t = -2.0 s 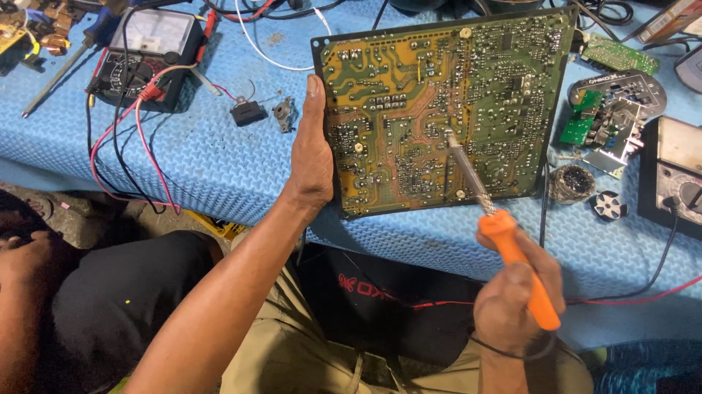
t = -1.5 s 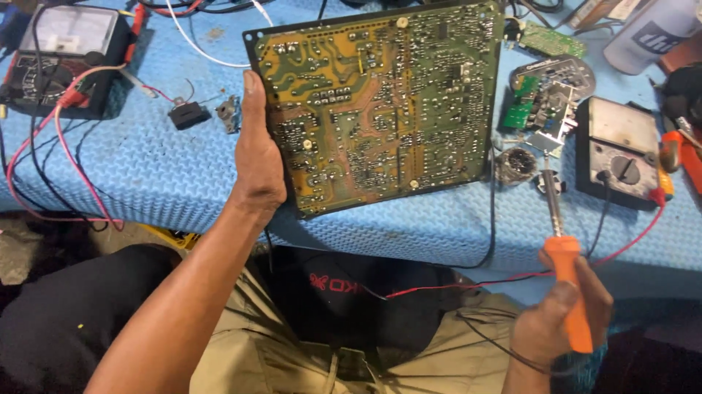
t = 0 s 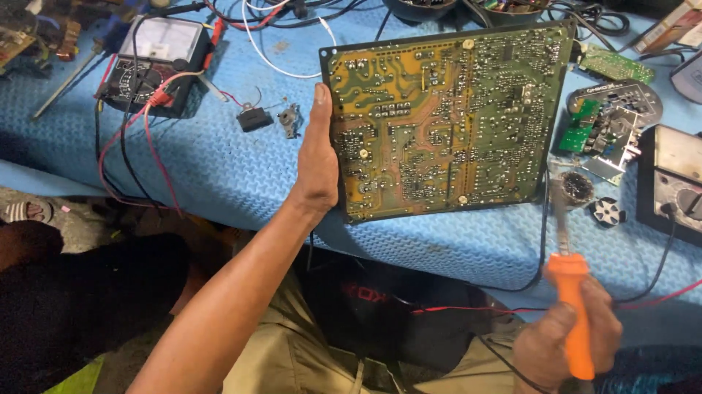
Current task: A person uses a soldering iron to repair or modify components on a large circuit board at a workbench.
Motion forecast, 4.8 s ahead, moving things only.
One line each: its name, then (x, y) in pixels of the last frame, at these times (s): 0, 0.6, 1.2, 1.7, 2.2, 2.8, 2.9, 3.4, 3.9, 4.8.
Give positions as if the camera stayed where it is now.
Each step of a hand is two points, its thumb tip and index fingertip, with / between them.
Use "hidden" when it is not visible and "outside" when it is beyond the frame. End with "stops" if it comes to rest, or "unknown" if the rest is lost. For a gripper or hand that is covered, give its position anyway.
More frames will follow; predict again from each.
large green and yellow circuit board: (444, 120) (437, 121) (428, 119) (440, 121) (441, 118) (436, 118) (435, 117) (435, 116) (434, 117) (427, 119)
orange-handled soldering iron: (568, 271) (639, 266) (645, 239) (640, 252) (485, 275) (469, 260) (467, 258) (465, 254) (466, 256) (597, 278)
left hand: (336, 172)/(324, 94) (330, 195)/(320, 95) (315, 106)/(307, 85) (337, 164)/(322, 93) (337, 185)/(320, 96) (331, 150)/(315, 88) (329, 164)/(316, 88) (326, 167)/(316, 84) (336, 126)/(313, 83) (326, 110)/(309, 81)
right hand: (567, 304)/(586, 291) (675, 301)/(662, 287) (687, 248)/(662, 248) (675, 272)/(654, 256) (487, 314)/(502, 299) (469, 295)/(479, 277) (467, 293)/(477, 275) (466, 288)/(475, 270) (469, 291)/(477, 271) (597, 311)/(607, 299)

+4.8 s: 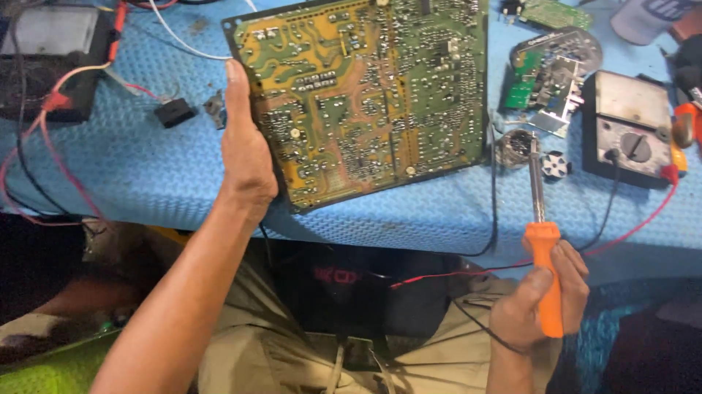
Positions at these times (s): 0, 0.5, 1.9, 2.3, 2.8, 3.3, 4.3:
orange-handled soldering iron: (543, 236) (541, 231) (475, 254) (536, 247) (576, 214) (584, 208) (472, 224)
left hand: (249, 95)/(232, 65) (239, 91)/(220, 65) (242, 89)/(232, 63) (264, 114)/(233, 67) (278, 158)/(233, 77) (258, 118)/(227, 71) (239, 82)/(228, 66)
right hand: (545, 270)/(554, 256) (539, 260)/(549, 248) (480, 292)/(488, 273) (549, 282)/(554, 262) (606, 235)/(594, 222) (615, 227)/(601, 217) (480, 259)/(486, 236)

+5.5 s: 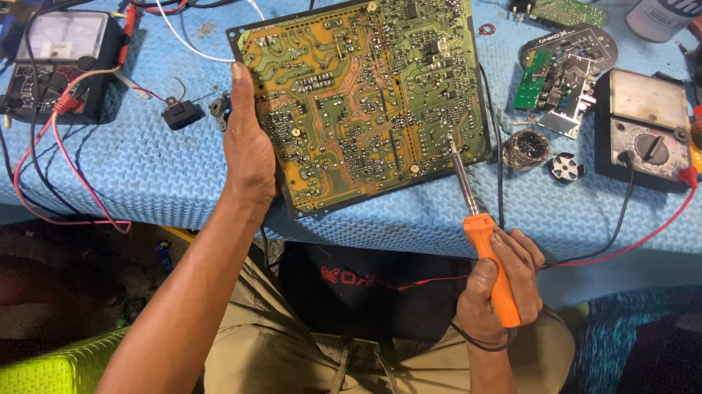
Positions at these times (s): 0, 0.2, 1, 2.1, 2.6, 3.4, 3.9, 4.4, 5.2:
orange-handled soldering iron: (479, 230) (479, 230) (544, 244) (566, 233) (569, 233) (482, 230) (476, 230) (476, 233) (487, 234)
left hand: (244, 85)/(234, 69) (247, 87)/(238, 63) (269, 86)/(258, 67) (268, 83)/(252, 71) (268, 85)/(258, 71) stops
right hand: (488, 264)/(493, 243) (490, 263)/(494, 241) (561, 280)/(563, 257) (574, 263)/(580, 246) (573, 266)/(583, 249) (489, 270)/(495, 246) (484, 268)/(488, 248) (488, 268)/(488, 248) (497, 270)/(500, 249)

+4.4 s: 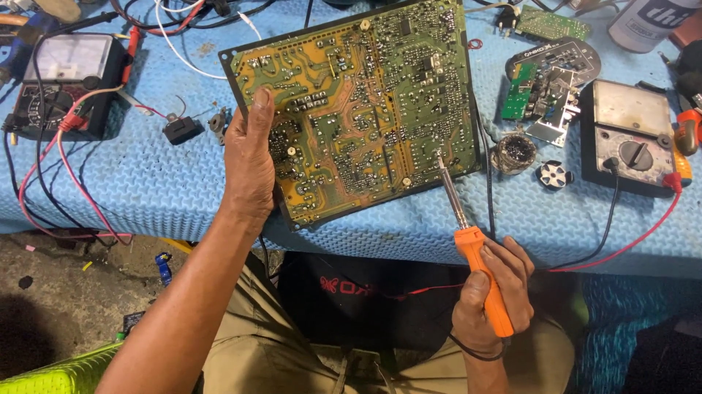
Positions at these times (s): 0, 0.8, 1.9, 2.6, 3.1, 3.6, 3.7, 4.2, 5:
orange-handled soldering iron: (469, 242) (480, 243) (477, 239) (475, 235) (488, 234) (468, 206) (470, 205) (468, 205) (484, 212)
left hand: (266, 103)/(258, 85) (267, 104)/(258, 85) (265, 106)/(244, 92) (265, 105)/(242, 93) (266, 107)/(247, 93) (264, 108)/(251, 92) (266, 108)/(239, 98) (264, 107)/(245, 94) (264, 108)/(252, 90)
right hand: (481, 277)/(482, 257) (491, 279)/(494, 257) (483, 275)/(489, 256) (483, 271)/(487, 253) (490, 272)/(502, 250) (472, 245)/(483, 223) (471, 245)/(483, 220) (472, 246)/(483, 221) (490, 248)/(498, 227)

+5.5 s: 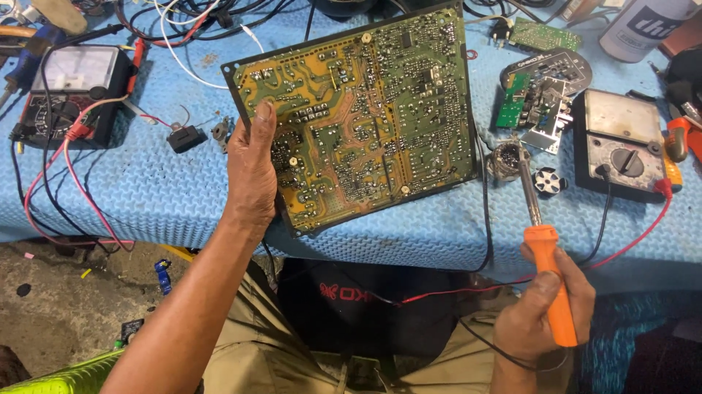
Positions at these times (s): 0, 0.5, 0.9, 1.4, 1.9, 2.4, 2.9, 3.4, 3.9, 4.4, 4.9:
orange-handled soldering iron: (541, 240) (548, 241) (542, 237) (561, 231) (570, 207) (456, 230) (442, 204) (429, 215) (427, 216) stops
left hand: (268, 117)/(242, 106) (267, 116)/(245, 102) (266, 116)/(247, 102) (267, 119)/(236, 120) (268, 117)/(269, 93) (269, 110)/(269, 90) (268, 113)/(269, 95) (267, 110)/(268, 93) (268, 112)/(270, 92) stops
right hand: (551, 274)/(558, 254) (557, 274)/(566, 260) (550, 267)/(557, 251) (586, 254)/(583, 241) (600, 212)/(588, 215) (472, 267)/(482, 243) (447, 247)/(457, 225) (436, 256)/(443, 231) stops

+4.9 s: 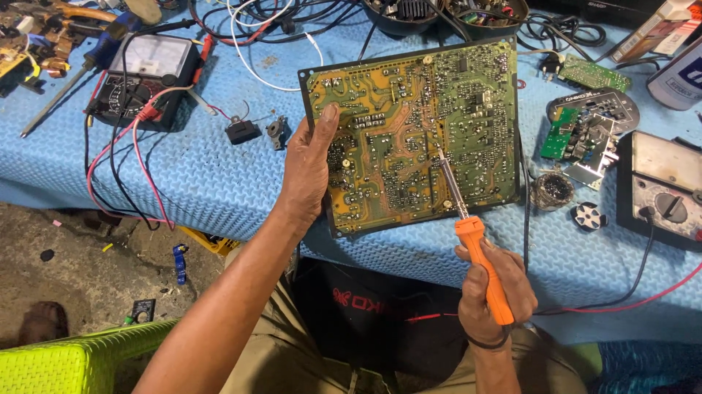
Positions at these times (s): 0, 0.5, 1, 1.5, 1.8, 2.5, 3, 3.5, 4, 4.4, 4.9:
left hand: (333, 116)/(336, 99) (333, 116)/(332, 96) (328, 114)/(328, 97) (327, 114)/(324, 98) (326, 113)/(326, 98) (326, 119)/(321, 96) (326, 122)/(316, 97) stops

